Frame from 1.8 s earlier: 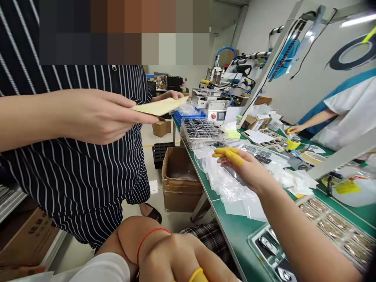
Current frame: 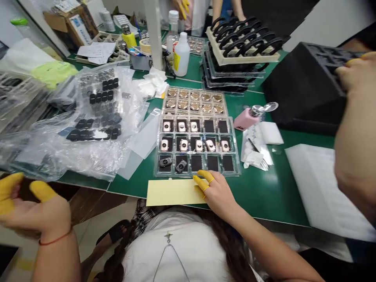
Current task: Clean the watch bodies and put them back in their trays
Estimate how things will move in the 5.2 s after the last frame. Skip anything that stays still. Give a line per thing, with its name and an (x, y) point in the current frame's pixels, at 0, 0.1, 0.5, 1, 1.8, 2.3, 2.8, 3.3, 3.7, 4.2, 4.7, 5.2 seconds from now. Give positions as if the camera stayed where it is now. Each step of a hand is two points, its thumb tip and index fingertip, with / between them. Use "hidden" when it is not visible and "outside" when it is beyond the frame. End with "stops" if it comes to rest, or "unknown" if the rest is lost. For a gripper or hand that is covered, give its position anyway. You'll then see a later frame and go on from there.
black tweezers: hidden hidden (252, 144) (237, 173) (242, 183) (227, 190) (220, 181) stops
dark gray watch body: (166, 162) (166, 162) (166, 162) (170, 180) (179, 187) (179, 203) (183, 201) (183, 196) stops
right hand: (200, 180)/(198, 176) (221, 165)/(217, 161) (257, 148)/(257, 146) (239, 168)/(231, 166) (243, 183)/(232, 180) (213, 191)/(211, 186) (205, 186)/(203, 188) stops

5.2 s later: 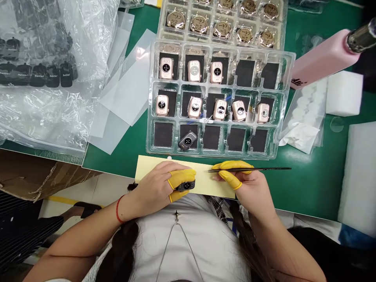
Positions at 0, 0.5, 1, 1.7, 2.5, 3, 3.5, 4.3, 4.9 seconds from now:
yellow paper sheet: (186, 176) (186, 176) (186, 176) (181, 179) (189, 203) (182, 174) stops
black tweezers: (248, 169) (252, 171) (256, 174) (250, 189) outside (256, 182) (246, 166) (246, 163) (244, 162)
dark gray watch body: (186, 186) (187, 185) (186, 186) (155, 201) (209, 195) (185, 188) stops
left hand: (189, 189)/(193, 180) (188, 186)/(193, 179) (189, 186)/(192, 178) (160, 209)/(164, 196) (202, 200)/(218, 202) (185, 189)/(193, 185) (185, 188)/(192, 182) stops
right hand: (218, 172)/(216, 176) (218, 171)/(217, 174) (234, 175)/(237, 171) (222, 188)/(217, 183) outside (231, 187)/(225, 183) (216, 170)/(212, 170) (216, 169)/(217, 181) (214, 169)/(215, 181)

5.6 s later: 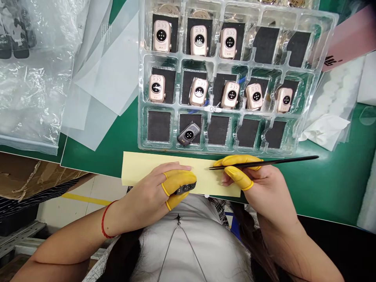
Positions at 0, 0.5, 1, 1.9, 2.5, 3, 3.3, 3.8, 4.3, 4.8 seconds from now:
black tweezers: (262, 163) (260, 162) (279, 168) (243, 166) (254, 172) (254, 170) (254, 167) (282, 174) (271, 169) (253, 164)
dark gray watch body: (185, 188) (185, 187) (185, 178) (182, 177) (182, 178) (151, 131) (156, 127) (160, 132) stops
rose gold watch body: (156, 88) (156, 88) (156, 88) (156, 88) (156, 88) (156, 88) (156, 88) (157, 86) (179, 165) (175, 170)
left hand: (185, 190)/(193, 181) (184, 190)/(193, 180) (188, 194)/(192, 172) (189, 192)/(193, 169) (184, 189)/(191, 169) (155, 140)/(156, 119) (160, 132)/(161, 117) (159, 92)/(154, 77) (187, 178)/(195, 150) (183, 181)/(186, 160)
right hand: (224, 168)/(224, 183) (223, 168)/(224, 183) (246, 175)/(240, 177) (211, 175)/(211, 189) (219, 179)/(219, 188) (225, 178)/(219, 177) (226, 177)/(221, 175) (246, 178)/(240, 172) (232, 171)/(225, 174) (214, 169)/(212, 181)

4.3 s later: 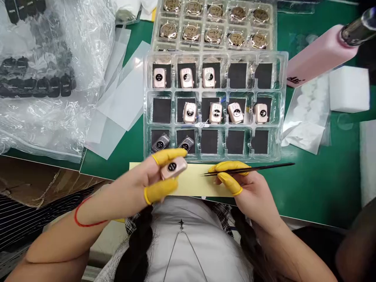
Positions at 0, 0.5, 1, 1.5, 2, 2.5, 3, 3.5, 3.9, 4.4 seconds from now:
black tweezers: (248, 169) (235, 166) (237, 173) (236, 171) (234, 170) (235, 168) (235, 171) (239, 169) (215, 167) (214, 164)
rose gold watch body: (173, 168) (172, 174) stops
left hand: (177, 176)/(186, 155) (179, 182)/(181, 165) (178, 183)/(179, 167) (178, 182)/(180, 166) (178, 182)/(179, 167) (179, 182)/(180, 166) (179, 182)/(181, 166) (180, 183)/(183, 165) (180, 184)/(185, 167) (181, 185)/(185, 166)
right hand: (218, 173)/(214, 176) (205, 172)/(203, 183) (206, 177)/(205, 188) (206, 176)/(205, 188) (204, 175)/(204, 188) (206, 174)/(207, 187) (204, 175)/(205, 187) (214, 174)/(214, 184) (194, 175)/(192, 176) (194, 171)/(192, 173)

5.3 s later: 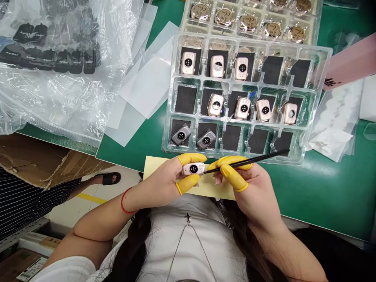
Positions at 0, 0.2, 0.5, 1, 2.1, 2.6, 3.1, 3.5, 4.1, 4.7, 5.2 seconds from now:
black tweezers: (246, 162) (287, 160) (274, 169) (293, 176) (258, 176) (255, 173) (253, 172) (257, 169) (253, 168) (260, 165) (238, 159)
rose gold watch body: (193, 168) (189, 169) (179, 105) hidden (186, 101) stops
rose gold watch body: (216, 105) (216, 105) (216, 105) (216, 105) (187, 166) stops
left hand: (201, 177)/(207, 164) (198, 170)/(201, 159) (185, 110)/(186, 91) (201, 93)/(202, 83) (196, 178)/(198, 154) (191, 176)/(198, 153) (192, 176)/(199, 151) (193, 178)/(200, 153) (194, 179)/(200, 154) (194, 179)/(200, 155) (195, 180)/(201, 158)
right hand: (223, 166)/(221, 172) (253, 161)/(248, 161) (239, 169)/(235, 170) (258, 173)/(249, 182) (224, 176)/(219, 179) (221, 173)/(216, 178) (220, 172)/(216, 176) (222, 171)/(221, 183) (219, 172)/(218, 183) (232, 169)/(228, 176) (214, 163)/(211, 171)

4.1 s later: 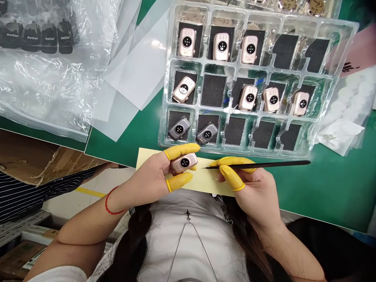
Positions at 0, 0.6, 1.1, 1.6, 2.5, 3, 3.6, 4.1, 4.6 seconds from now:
black tweezers: (258, 164) (267, 161) (243, 154) (241, 153) (290, 169) (307, 180) (304, 180) (253, 173) (248, 167)
rose gold watch body: (184, 162) (184, 163) (184, 164) (184, 164) (176, 140) (220, 94) (218, 93) stops
rose gold watch body: (248, 97) (248, 97) (248, 97) (248, 97) (248, 97) (248, 97) (270, 92) (174, 160) (175, 162)
left hand: (193, 176)/(200, 149) (193, 176)/(199, 150) (194, 178)/(201, 154) (193, 176)/(201, 153) (197, 144)/(196, 129) (230, 83)/(229, 90) (266, 100)/(277, 90) (184, 171)/(190, 143) (177, 170)/(186, 154)
right hand: (219, 168)/(219, 179) (235, 165)/(230, 172) (216, 160)/(212, 168) (214, 159)/(212, 165) (252, 166)/(248, 164) (272, 174)/(261, 177) (266, 173)/(257, 180) (219, 173)/(216, 181) (213, 167)/(212, 180)

